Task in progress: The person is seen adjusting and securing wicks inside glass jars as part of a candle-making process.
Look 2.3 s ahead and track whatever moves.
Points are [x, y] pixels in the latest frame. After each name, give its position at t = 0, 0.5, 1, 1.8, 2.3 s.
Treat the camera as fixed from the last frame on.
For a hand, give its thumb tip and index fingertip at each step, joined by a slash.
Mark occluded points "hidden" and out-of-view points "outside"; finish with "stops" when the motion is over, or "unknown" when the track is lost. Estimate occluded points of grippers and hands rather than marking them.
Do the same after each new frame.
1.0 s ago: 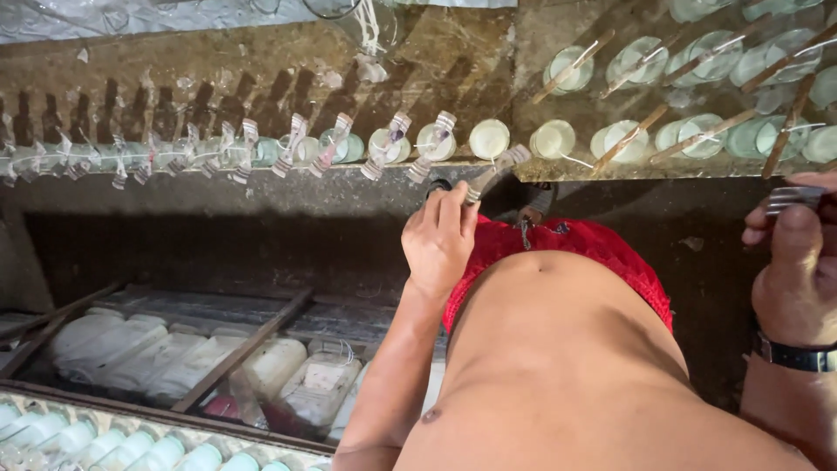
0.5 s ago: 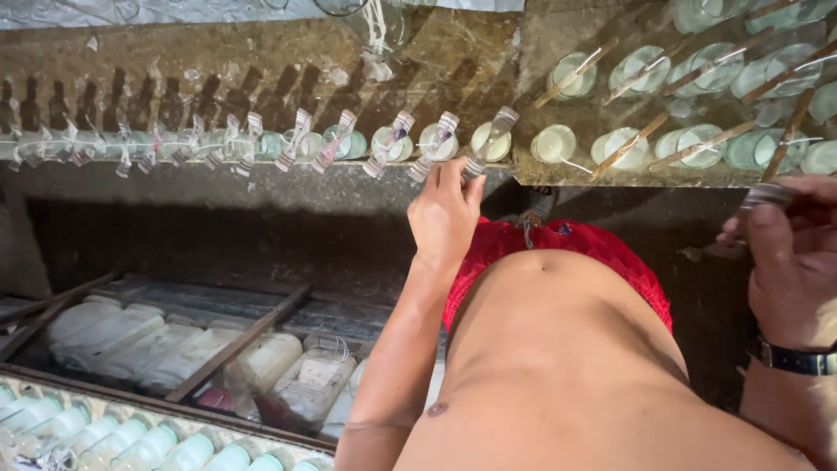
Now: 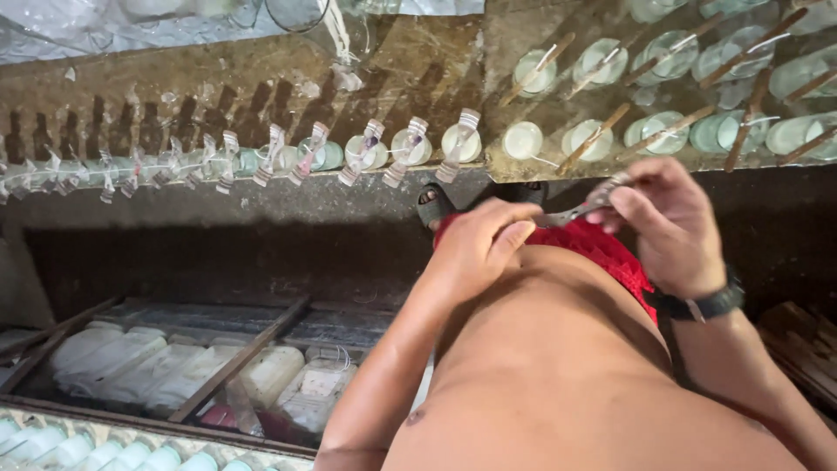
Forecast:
striped metal wick holder: [565, 216] [558, 215] [549, 154] [535, 140] [535, 137]
bunch of metal wick holders: [608, 192] [589, 191] hidden hidden hidden
left hand: [528, 225]/[538, 214] [533, 240]/[538, 230] [525, 188]/[508, 171] [511, 170]/[494, 164] [508, 168]/[492, 164]
right hand: [620, 195]/[626, 182] [604, 185]/[584, 168] [528, 220]/[544, 163] [524, 220]/[531, 153] [524, 213]/[528, 149]

